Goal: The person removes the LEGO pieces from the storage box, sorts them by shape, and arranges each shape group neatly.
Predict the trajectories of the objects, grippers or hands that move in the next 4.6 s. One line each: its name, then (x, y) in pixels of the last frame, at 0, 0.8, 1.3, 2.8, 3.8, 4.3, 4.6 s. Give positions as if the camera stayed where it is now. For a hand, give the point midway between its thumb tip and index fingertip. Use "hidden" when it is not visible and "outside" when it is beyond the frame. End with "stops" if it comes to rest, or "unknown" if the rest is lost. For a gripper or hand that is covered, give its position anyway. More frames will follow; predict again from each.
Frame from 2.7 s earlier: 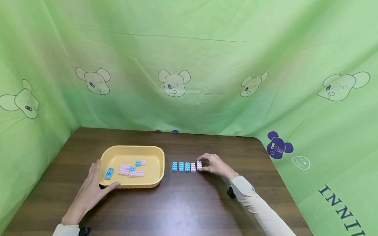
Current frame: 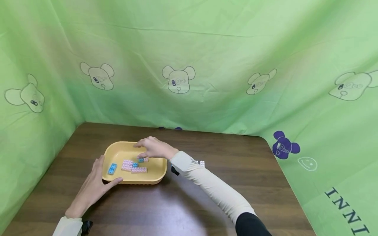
blue rectangular LEGO brick: (112, 168) (112, 168) (110, 171) (120, 164) (131, 162) (140, 159) (147, 159)
right hand: (145, 152) (122, 170) (122, 172) (129, 166) (141, 166) (148, 162) (155, 162)

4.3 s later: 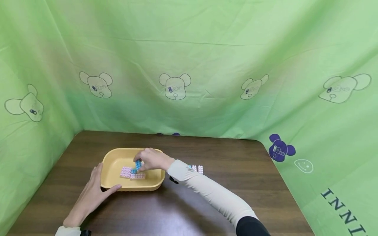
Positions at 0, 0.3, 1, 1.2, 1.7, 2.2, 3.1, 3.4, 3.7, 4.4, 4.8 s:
blue rectangular LEGO brick: (138, 165) (145, 165) (170, 160) (178, 159) (194, 163) (205, 166) (207, 169) stops
right hand: (146, 167) (153, 167) (177, 161) (186, 161) (202, 164) (212, 168) (214, 170) (213, 163) (202, 156) (166, 155) (146, 163)

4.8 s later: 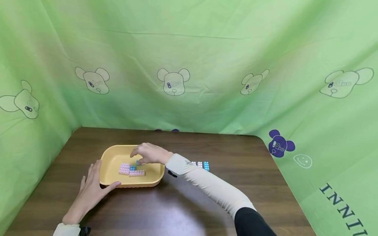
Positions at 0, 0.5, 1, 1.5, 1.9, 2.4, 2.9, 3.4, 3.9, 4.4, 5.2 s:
pink rectangular LEGO brick: (124, 172) (124, 172) (124, 172) (124, 172) (124, 172) (123, 172) (123, 172) (123, 172) (127, 166) (141, 159) (175, 156)
right hand: (145, 160) (129, 170) (128, 173) (131, 173) (133, 171) (137, 170) (136, 172) (134, 171) (138, 167) (149, 161) (184, 157)

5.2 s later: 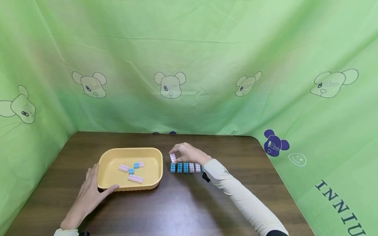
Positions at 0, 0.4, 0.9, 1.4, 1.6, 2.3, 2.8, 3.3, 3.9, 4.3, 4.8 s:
pink rectangular LEGO brick: (173, 157) (192, 162) (210, 165) (209, 167) stops
right hand: (182, 159) (200, 162) (218, 166) (217, 168) (217, 168) (200, 154) (171, 151) (143, 155) (127, 164) (127, 166) (129, 169)

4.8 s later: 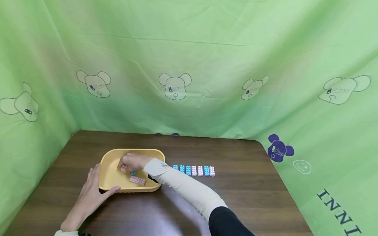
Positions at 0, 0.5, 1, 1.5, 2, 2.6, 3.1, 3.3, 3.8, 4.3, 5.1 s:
pink rectangular LEGO brick: (125, 169) (125, 169) (124, 169) (128, 164) (141, 160) (168, 159) (188, 162) (194, 163) (208, 168) (218, 170) (221, 171)
right hand: (131, 169) (135, 170) (133, 171) (135, 165) (148, 162) (175, 159) (195, 163) (201, 164) (216, 168) (227, 170) (229, 172)

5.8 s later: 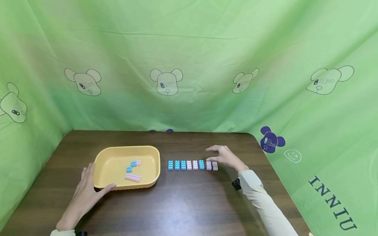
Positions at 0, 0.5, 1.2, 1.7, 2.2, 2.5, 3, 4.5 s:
small square pink LEGO brick: (139, 163) (139, 163) (139, 163) (139, 163) (139, 163) (138, 163) (139, 162) (169, 167)
right hand: (216, 155) (195, 151) (161, 155) (147, 161) (147, 163) (147, 163) (148, 162) (177, 167)

